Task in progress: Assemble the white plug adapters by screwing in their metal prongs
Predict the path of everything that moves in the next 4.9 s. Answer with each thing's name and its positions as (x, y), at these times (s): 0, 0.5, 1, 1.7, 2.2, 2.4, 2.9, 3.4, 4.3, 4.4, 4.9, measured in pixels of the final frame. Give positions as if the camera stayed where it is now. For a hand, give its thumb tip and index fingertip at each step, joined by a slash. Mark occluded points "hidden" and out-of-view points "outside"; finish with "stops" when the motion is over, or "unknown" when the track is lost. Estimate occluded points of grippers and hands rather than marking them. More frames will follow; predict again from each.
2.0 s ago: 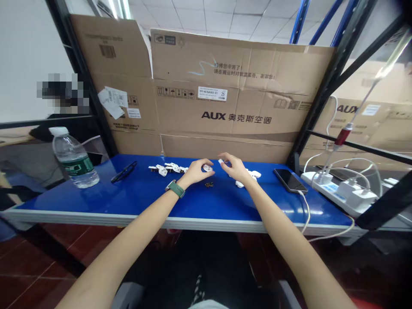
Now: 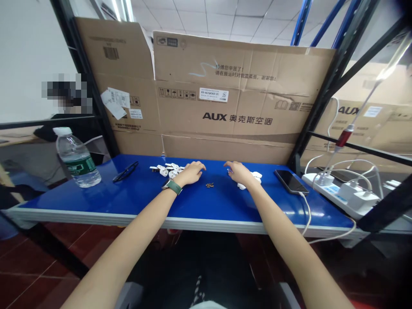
left hand: (201, 172)/(206, 171) (209, 175)/(214, 173) stops
right hand: (230, 171)/(224, 166) (229, 176)/(223, 172) (211, 174)/(204, 170) (216, 177)/(204, 171) stops

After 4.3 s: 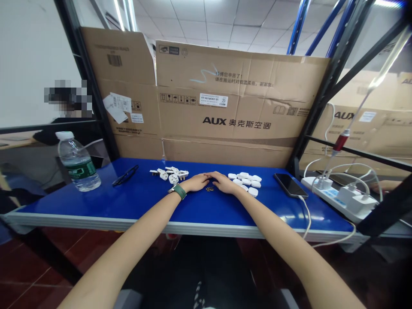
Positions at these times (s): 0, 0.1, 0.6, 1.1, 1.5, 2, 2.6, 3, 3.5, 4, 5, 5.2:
white plug base with metal prongs: (184, 173) (184, 173) (184, 173) (184, 173) (184, 173) (184, 173) (184, 173) (186, 172) (187, 172) (196, 174) stops
white plug cover: (245, 174) (245, 174) (245, 174) (245, 174) (245, 174) (245, 174) (245, 174) (245, 174) (241, 168) (237, 162) (227, 164) (226, 163)
left hand: (210, 181)/(214, 179) (210, 181)/(214, 179) (210, 181)/(214, 179) (209, 182)/(215, 179) (209, 183)/(215, 179) (209, 183)/(215, 179) (209, 183)/(215, 179) (204, 179)/(208, 179) (189, 176)/(191, 173) (198, 177)/(200, 176) (198, 175)/(194, 180) (200, 180)/(198, 178)
right hand: (214, 183)/(204, 175) (215, 183)/(204, 175) (213, 183)/(204, 175) (209, 183)/(203, 176) (210, 184)/(203, 176) (210, 184)/(203, 176) (210, 184)/(203, 176) (215, 176)/(209, 168) (239, 177)/(238, 172) (237, 164)/(234, 161) (229, 157)/(225, 160) (228, 159)/(225, 160)

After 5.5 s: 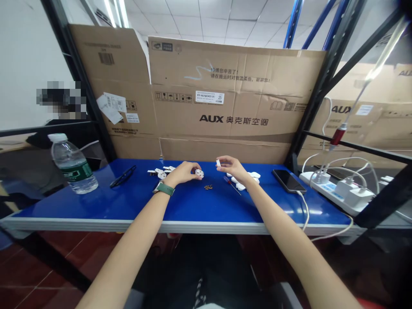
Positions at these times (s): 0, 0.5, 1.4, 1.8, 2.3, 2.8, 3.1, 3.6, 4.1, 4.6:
white plug base with metal prongs: (200, 173) (208, 173) (210, 167) (211, 169) (212, 201) (209, 200) (210, 199) stops
white plug cover: (218, 163) (211, 171) (211, 165) (211, 172) (212, 205) (209, 204) (210, 202) stops
left hand: (202, 178)/(201, 172) (212, 180)/(210, 171) (209, 164)/(210, 168) (210, 166)/(209, 168) (212, 198)/(213, 198) (212, 198)/(209, 197) (210, 200)/(217, 193) (216, 185)/(221, 181) (215, 184)/(223, 177) (214, 193)/(217, 188)
right hand: (217, 169)/(216, 161) (210, 178)/(209, 169) (214, 171)/(210, 168) (214, 168)/(212, 171) (219, 177)/(219, 177) (214, 185)/(210, 186) (212, 184)/(211, 187) (215, 180)/(213, 181) (215, 177)/(214, 179) (218, 175)/(217, 175)

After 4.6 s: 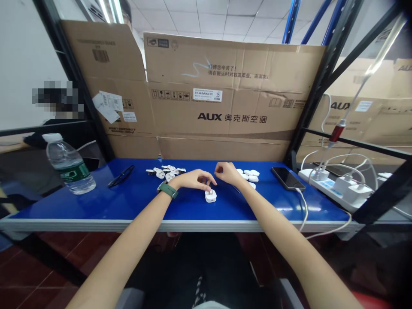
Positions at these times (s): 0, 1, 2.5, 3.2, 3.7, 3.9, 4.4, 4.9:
small brass screw: (214, 173) (214, 165) (212, 187) stops
right hand: (217, 173)/(216, 174) (217, 166)/(214, 167) (216, 190)/(212, 189) (217, 189)/(212, 188) stops

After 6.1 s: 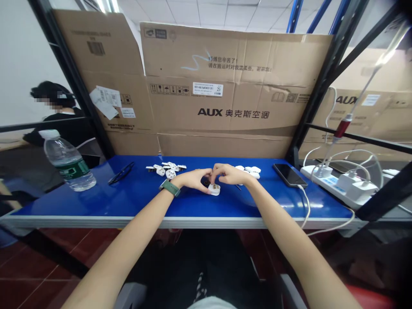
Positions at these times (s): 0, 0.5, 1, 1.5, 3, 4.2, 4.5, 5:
left hand: (212, 195)/(218, 178) (211, 195)/(218, 179) (211, 194)/(217, 176) (211, 194)/(217, 177) (211, 194)/(217, 181) (211, 197)/(219, 188) stops
right hand: (222, 180)/(212, 186) (221, 182)/(212, 188) (220, 183)/(213, 187) (219, 183)/(214, 188) (218, 174)/(213, 177) (216, 159)/(212, 151) (214, 162)/(208, 155) (215, 163)/(208, 155)

